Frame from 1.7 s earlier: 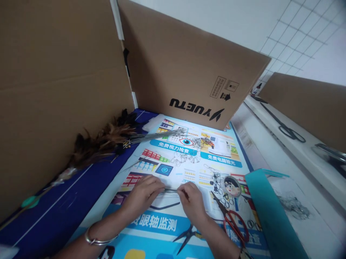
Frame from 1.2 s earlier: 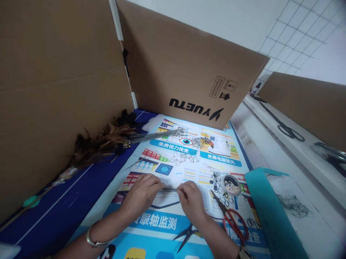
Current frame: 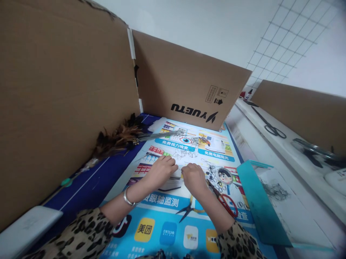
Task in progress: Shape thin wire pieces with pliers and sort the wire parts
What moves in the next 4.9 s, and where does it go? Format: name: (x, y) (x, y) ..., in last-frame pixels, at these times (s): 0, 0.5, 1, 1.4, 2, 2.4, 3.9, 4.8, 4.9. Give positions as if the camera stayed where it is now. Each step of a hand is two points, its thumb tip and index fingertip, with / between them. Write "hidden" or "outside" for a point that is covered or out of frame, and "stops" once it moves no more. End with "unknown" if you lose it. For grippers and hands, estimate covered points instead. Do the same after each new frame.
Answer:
bundle of straight thin wires: (175, 178) (176, 169) (177, 169) (178, 167) (178, 169) (178, 169) (174, 171) stops
right hand: (185, 172)/(185, 174) (184, 171)/(182, 173) (184, 172)/(182, 174) (182, 169)/(180, 169) (181, 167)/(181, 167) (182, 167)/(181, 167) (180, 174)/(175, 172) stops

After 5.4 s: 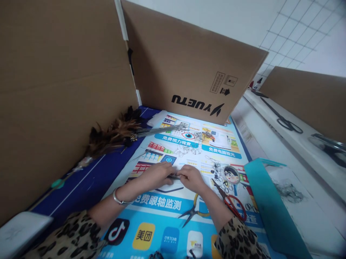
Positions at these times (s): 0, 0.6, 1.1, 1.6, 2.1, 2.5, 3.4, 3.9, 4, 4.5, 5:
bundle of straight thin wires: (175, 176) (176, 175) (176, 175) (177, 171) (177, 172) (178, 173) (155, 180) (115, 186) (106, 188) (134, 173) (175, 221)
left hand: (172, 182)/(175, 176) (170, 179)/(173, 179) (171, 180)/(172, 181) (172, 175)/(173, 175) (173, 174)/(174, 174) (173, 174)/(175, 174) (150, 179)/(152, 180) unknown
right hand: (182, 176)/(176, 175) (184, 173)/(178, 171) (183, 172)/(179, 170) (185, 171)/(180, 168) (185, 172)/(179, 166) (184, 173)/(179, 168) stops

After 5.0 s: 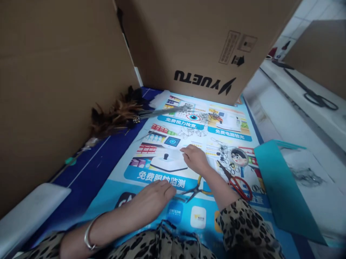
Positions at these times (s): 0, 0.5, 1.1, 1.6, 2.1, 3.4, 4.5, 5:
bundle of straight thin wires: (179, 196) (175, 212) (179, 213) (180, 210) stops
left hand: (166, 196)/(172, 196) (165, 207)/(175, 207) (171, 212)/(177, 209) (183, 183)/(187, 185) (191, 167)/(197, 166) (193, 168)/(196, 170) stops
right hand: (185, 154)/(181, 150) (185, 154)/(181, 150) (185, 155)/(181, 151) (185, 155)/(181, 151) (185, 162)/(183, 154) (228, 145)/(228, 146) (237, 143)/(233, 145) (228, 144)/(223, 145)

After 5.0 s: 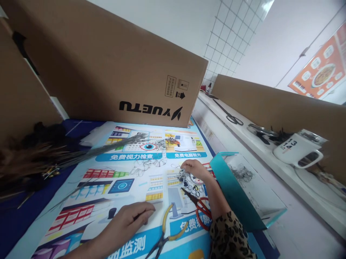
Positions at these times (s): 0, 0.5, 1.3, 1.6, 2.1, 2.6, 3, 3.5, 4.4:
small bunch of bent wire pieces: hidden hidden hidden hidden hidden hidden (163, 184) (161, 182) (155, 184)
left hand: (152, 211)/(155, 214) (152, 210)/(156, 215) (150, 212)/(155, 213) (151, 211)/(155, 212) (152, 209)/(156, 213) (153, 209)/(156, 213) (159, 186)/(163, 187) (158, 183)/(162, 184) (154, 180)/(155, 186)
right hand: (185, 166)/(182, 168) (193, 167)/(190, 168) (183, 166)/(181, 167) (186, 161)/(183, 164) (185, 167)/(185, 168) (185, 165)/(182, 164) (182, 168)/(180, 169) (167, 177)/(166, 176) (158, 188)/(157, 190)

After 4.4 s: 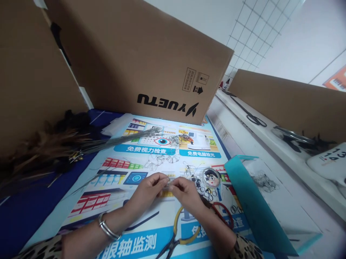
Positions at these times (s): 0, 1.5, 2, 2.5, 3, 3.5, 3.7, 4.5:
left hand: (169, 179)/(169, 184) (172, 184)/(171, 191) (173, 185)/(172, 191) (172, 185)/(172, 190) (172, 186)/(171, 191) (171, 194)/(174, 195) (173, 189)/(171, 196) (169, 182)/(170, 188)
right hand: (172, 187)/(170, 189) (190, 178)/(190, 174) (194, 172)/(191, 175) (191, 175)/(188, 177) (187, 178)/(188, 183) (182, 182)/(182, 188) (178, 185)/(178, 190) (175, 185)/(174, 188)

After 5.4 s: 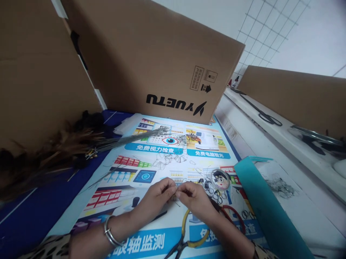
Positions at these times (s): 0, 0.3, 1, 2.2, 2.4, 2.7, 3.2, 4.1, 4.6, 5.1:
left hand: (176, 187)/(174, 194) (176, 186)/(174, 193) (172, 193)/(171, 197) (172, 187)/(170, 193) (173, 187)/(171, 193) (173, 189)/(171, 194) (174, 188)/(171, 195) (174, 189)/(172, 195) (174, 189)/(172, 195) (173, 187)/(171, 194)
right hand: (178, 194)/(177, 197) (178, 195)/(178, 197) (186, 192)/(183, 193) (202, 176)/(203, 179) (207, 174)/(206, 178) (206, 174)/(203, 170) (214, 168)/(213, 170) (206, 164)/(205, 166) (203, 162)/(202, 163) (194, 163)/(194, 165)

